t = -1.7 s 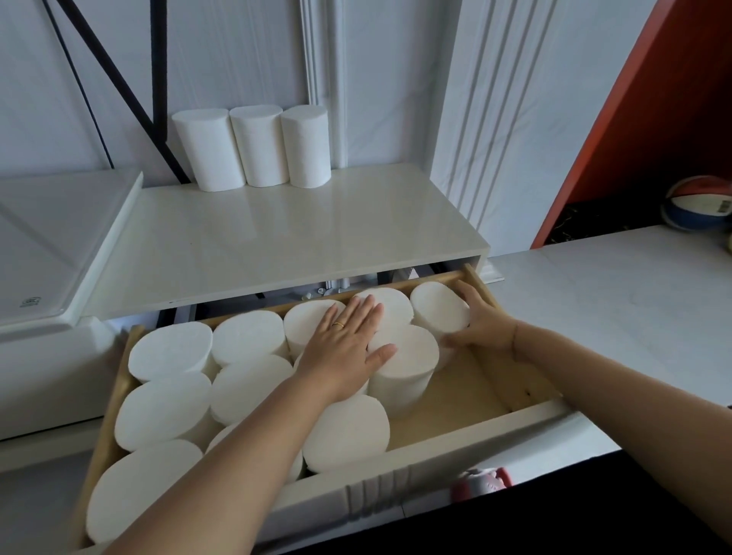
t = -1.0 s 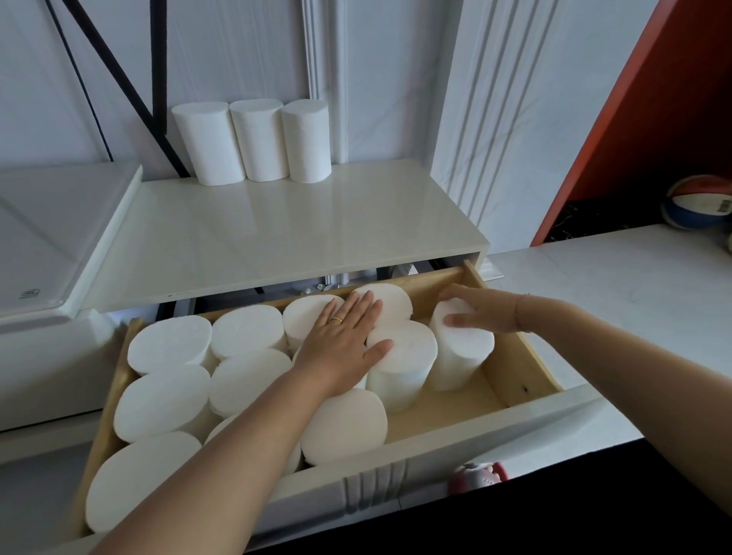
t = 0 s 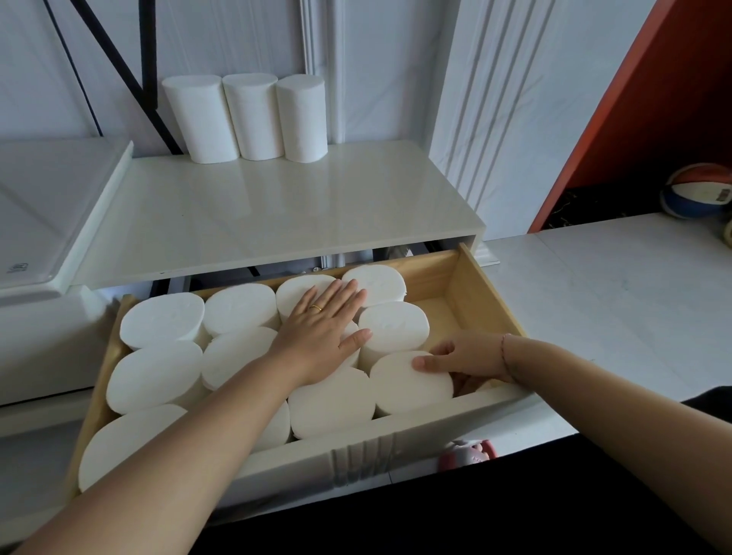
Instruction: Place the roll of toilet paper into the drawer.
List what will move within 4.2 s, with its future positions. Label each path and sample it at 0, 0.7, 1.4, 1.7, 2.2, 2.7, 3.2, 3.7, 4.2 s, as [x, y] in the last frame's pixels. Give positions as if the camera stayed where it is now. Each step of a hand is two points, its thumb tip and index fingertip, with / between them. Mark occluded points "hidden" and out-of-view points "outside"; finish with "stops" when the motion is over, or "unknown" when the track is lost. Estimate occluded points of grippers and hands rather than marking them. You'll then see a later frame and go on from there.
white toilet paper roll: [302, 118] [302, 118] [302, 118] [302, 118] [304, 117] [305, 131] [362, 185] [450, 238] [434, 282]
left hand: [365, 324]/[362, 280] [349, 314]/[343, 270] [261, 223]/[250, 192] [282, 219]/[275, 194] [280, 219]/[274, 191] [282, 222]/[275, 195] [282, 228]/[273, 207] [365, 304]/[355, 267] [365, 306]/[354, 268]
right hand: [409, 359]/[418, 378] [386, 299]/[409, 300] [277, 156]/[322, 128] [284, 143]/[333, 118] [285, 132]/[325, 105] [286, 149]/[320, 123] [341, 211]/[371, 172] [429, 278]/[450, 215] [437, 324]/[428, 254]

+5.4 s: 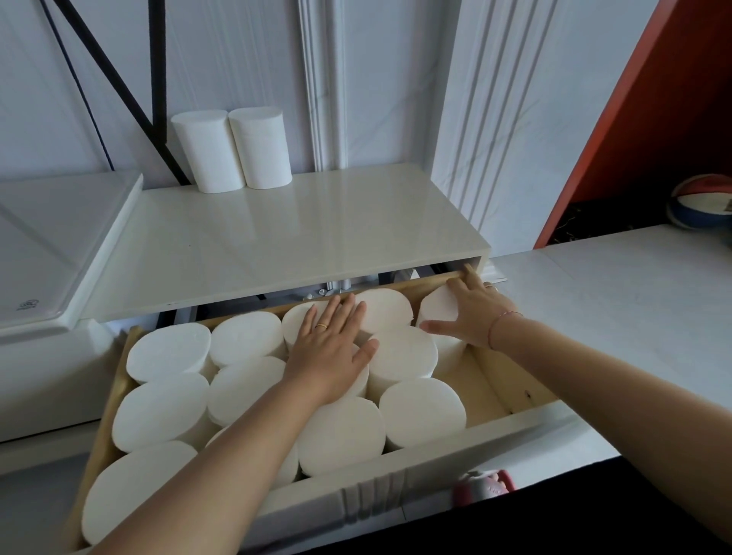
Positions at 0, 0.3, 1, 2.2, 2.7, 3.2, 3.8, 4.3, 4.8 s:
white toilet paper roll: [443, 320] [446, 324] [434, 309] hidden hidden hidden [441, 299] stops
white toilet paper roll: [261, 148] [261, 148] [261, 148] [261, 148] [261, 145] [264, 149] [300, 203] [359, 261] [406, 290]
left hand: [371, 333]/[360, 294] [370, 332]/[360, 293] [371, 332]/[360, 292] [264, 256]/[258, 228] [262, 254]/[255, 226] [264, 255]/[256, 228] [266, 257]/[256, 234] [354, 312]/[329, 255] [417, 326]/[387, 283]
right hand: [420, 325]/[446, 281] [448, 330]/[445, 278] [423, 319]/[443, 271] [254, 180]/[298, 154] [241, 164]/[285, 135] [245, 167]/[284, 148] [277, 232]/[318, 198] [337, 307]/[374, 241] [412, 311]/[395, 266]

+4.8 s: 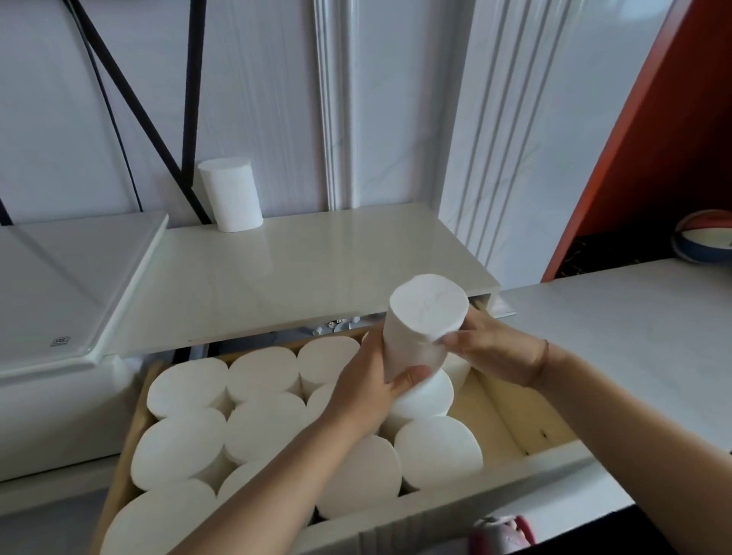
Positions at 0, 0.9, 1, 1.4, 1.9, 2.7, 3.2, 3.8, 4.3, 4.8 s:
white toilet paper roll: [422, 330] [524, 351] [529, 354] [500, 385] [490, 392] [487, 409] [479, 385] [477, 384] [484, 370] hidden
left hand: [433, 366]/[402, 321] [534, 362]/[502, 308] [545, 358]/[512, 306] [512, 373]/[477, 322] [497, 402]/[469, 340] [476, 399]/[462, 365] [462, 380]/[458, 346] [455, 384]/[443, 340] [339, 347]/[323, 297] [267, 314]/[251, 301]
right hand: [428, 352]/[409, 306] [541, 360]/[514, 300] [547, 359]/[520, 300] [513, 353]/[496, 343] [502, 374]/[491, 355] [480, 397]/[481, 410] [477, 378]/[479, 383] [479, 374]/[493, 380] [368, 310]/[387, 280] [241, 233]/[284, 206]

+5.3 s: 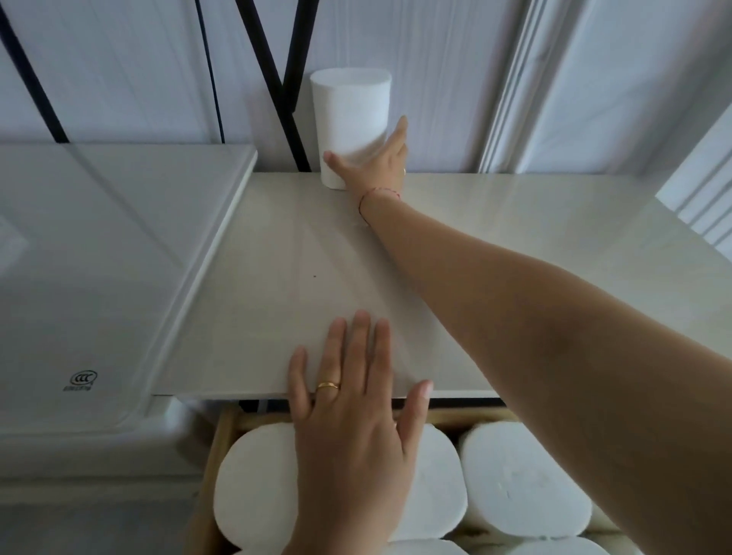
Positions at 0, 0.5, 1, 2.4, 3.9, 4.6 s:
white toilet paper roll: [351, 126] [353, 127] [378, 184] outside outside outside
left hand: [415, 380]/[378, 333] [415, 374]/[376, 330] [414, 371]/[366, 325] unknown
right hand: [324, 153]/[402, 121] [322, 142]/[385, 112] [342, 209]/[408, 169] unknown

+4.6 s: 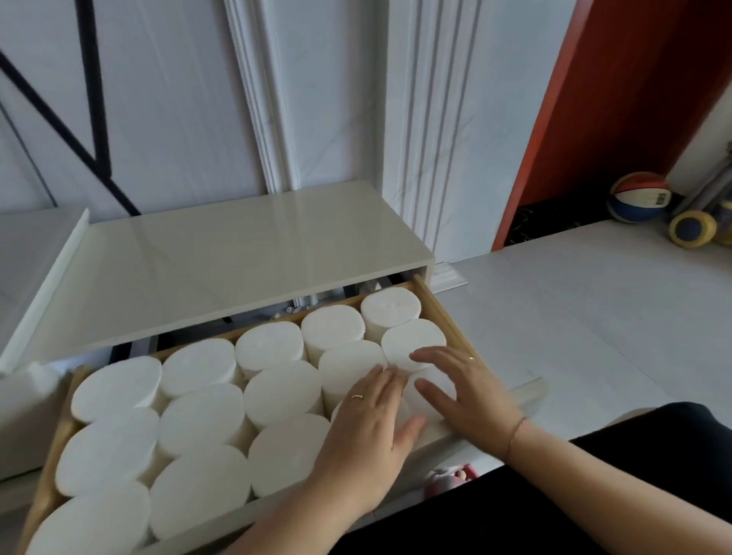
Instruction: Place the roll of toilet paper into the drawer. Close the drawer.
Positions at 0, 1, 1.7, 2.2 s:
wooden drawer with cream front: [284, 435] [283, 392] [271, 340] [267, 336]
left hand: [426, 410]/[409, 359] [228, 365]/[213, 338] [221, 296]/[214, 294] [217, 291]/[214, 290]
right hand: [412, 378]/[405, 356] [345, 340]/[352, 290] [321, 274]/[335, 260] [326, 267]/[333, 261]

